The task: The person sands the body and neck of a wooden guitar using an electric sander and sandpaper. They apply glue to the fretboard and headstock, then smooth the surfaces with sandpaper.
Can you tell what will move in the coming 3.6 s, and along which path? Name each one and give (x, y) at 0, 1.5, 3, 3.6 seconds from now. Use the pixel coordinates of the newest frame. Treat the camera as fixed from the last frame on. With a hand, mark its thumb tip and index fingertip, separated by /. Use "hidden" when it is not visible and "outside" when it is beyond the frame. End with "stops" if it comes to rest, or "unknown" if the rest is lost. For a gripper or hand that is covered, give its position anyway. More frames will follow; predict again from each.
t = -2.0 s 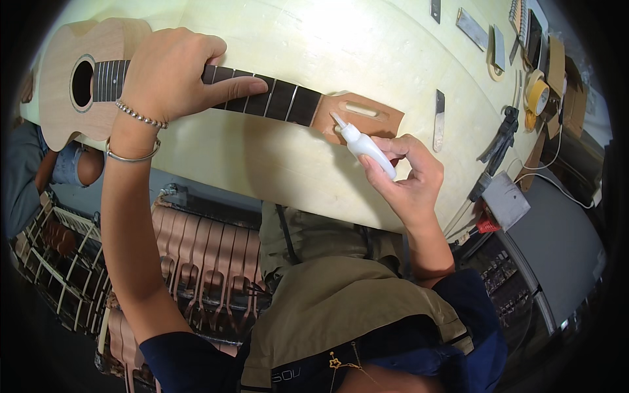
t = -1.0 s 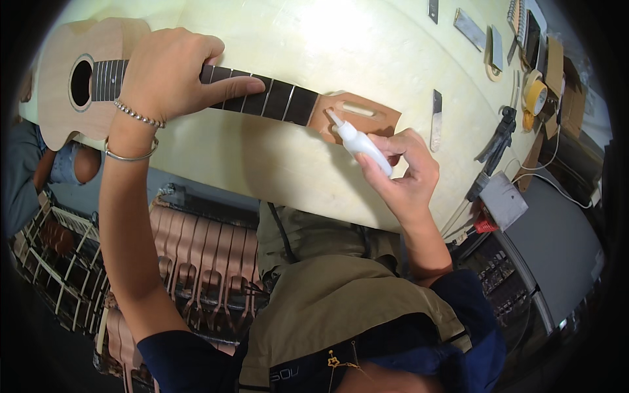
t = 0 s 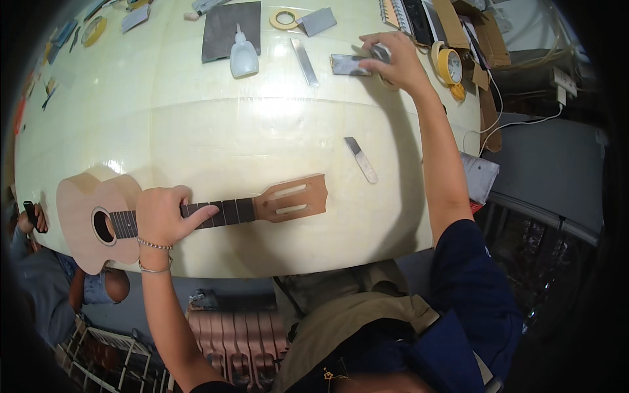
gray sandpaper block: (351, 65) (295, 199) (286, 207) (286, 203)
right hand: (362, 62)/(366, 46) (298, 214)/(284, 205) (295, 212)/(276, 206) (295, 214)/(276, 209)

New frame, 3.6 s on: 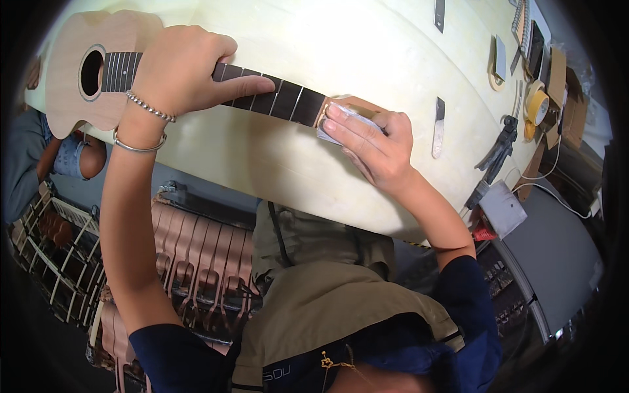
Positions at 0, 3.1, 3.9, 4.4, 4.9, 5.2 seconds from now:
white glue bottle: hidden (404, 87) (362, 144) (364, 145) stops
gray sandpaper block: (348, 126) (461, 51) stops
right hand: (344, 145)/(332, 127) (398, 92)/(399, 80) (357, 154)/(369, 139) (358, 155)/(372, 141) stops

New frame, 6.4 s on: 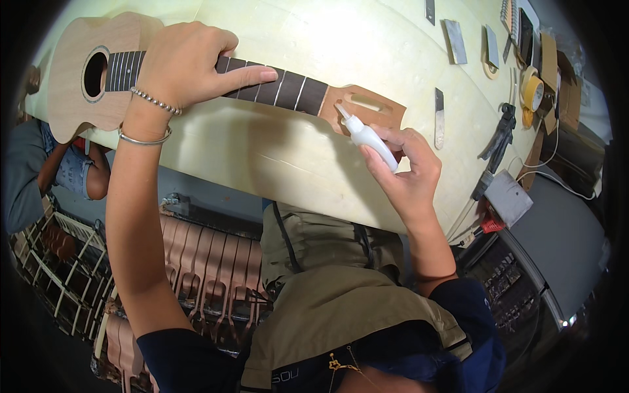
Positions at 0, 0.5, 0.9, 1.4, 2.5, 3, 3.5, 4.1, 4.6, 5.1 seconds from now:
small wooden guitar: (210, 76) (200, 77) (201, 77) (208, 73) (210, 75) (207, 72) (208, 68) (208, 65) stops
white glue bottle: (370, 140) outside outside stops
gray sandpaper block: (455, 42) (455, 42) (456, 42) (350, 105) (393, 128) (348, 105) (353, 111) (365, 101) (354, 102) (373, 100)
left hand: (271, 75)/(201, 65) (269, 80)/(210, 74) (265, 81)/(207, 71) (261, 68)/(201, 60) (263, 69)/(203, 62) (262, 69)/(203, 65) (275, 72)/(213, 66) (278, 70)/(213, 65) (278, 70)/(217, 64) (270, 66)/(207, 60)
right hand: (367, 146)/(380, 130) outside (442, 44)/(467, 42) (351, 123)/(343, 103) (385, 134)/(388, 113) (322, 135)/(342, 97) (304, 129)/(347, 96) (306, 126)/(357, 89) (301, 125)/(344, 87) (388, 102)/(405, 83)

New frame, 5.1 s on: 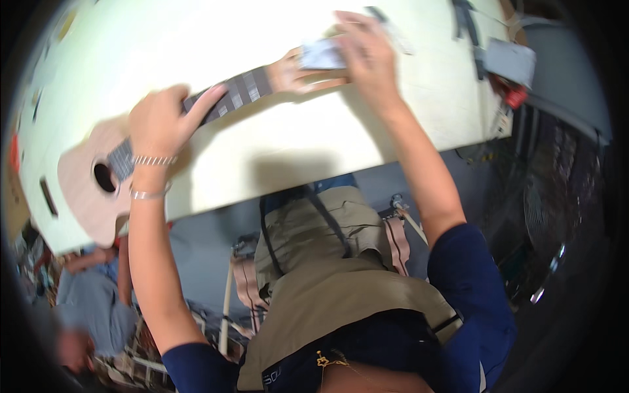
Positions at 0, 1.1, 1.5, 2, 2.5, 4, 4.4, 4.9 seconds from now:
small wooden guitar: (177, 118) (170, 127) (183, 137) (197, 125) (204, 126) (176, 159) stops
gray sandpaper block: (323, 55) outside hidden hidden hidden hidden hidden hidden
red electric palm sander: (511, 72) (503, 70) (499, 75) (396, 44) (375, 49) (369, 142) (368, 138) (362, 145)
left hand: (219, 90)/(175, 120) (199, 103)/(166, 129) (228, 110)/(185, 131) (254, 93)/(197, 117) (268, 93)/(208, 115) (207, 137)/(168, 152) stops
right hand: (329, 47)/(331, 23) (528, 79)/(518, 73) (534, 97)/(551, 71) (421, 14)/outside (396, 4)/outside (372, 179)/(352, 183) (365, 179)/(349, 183) (362, 191)/(349, 197)

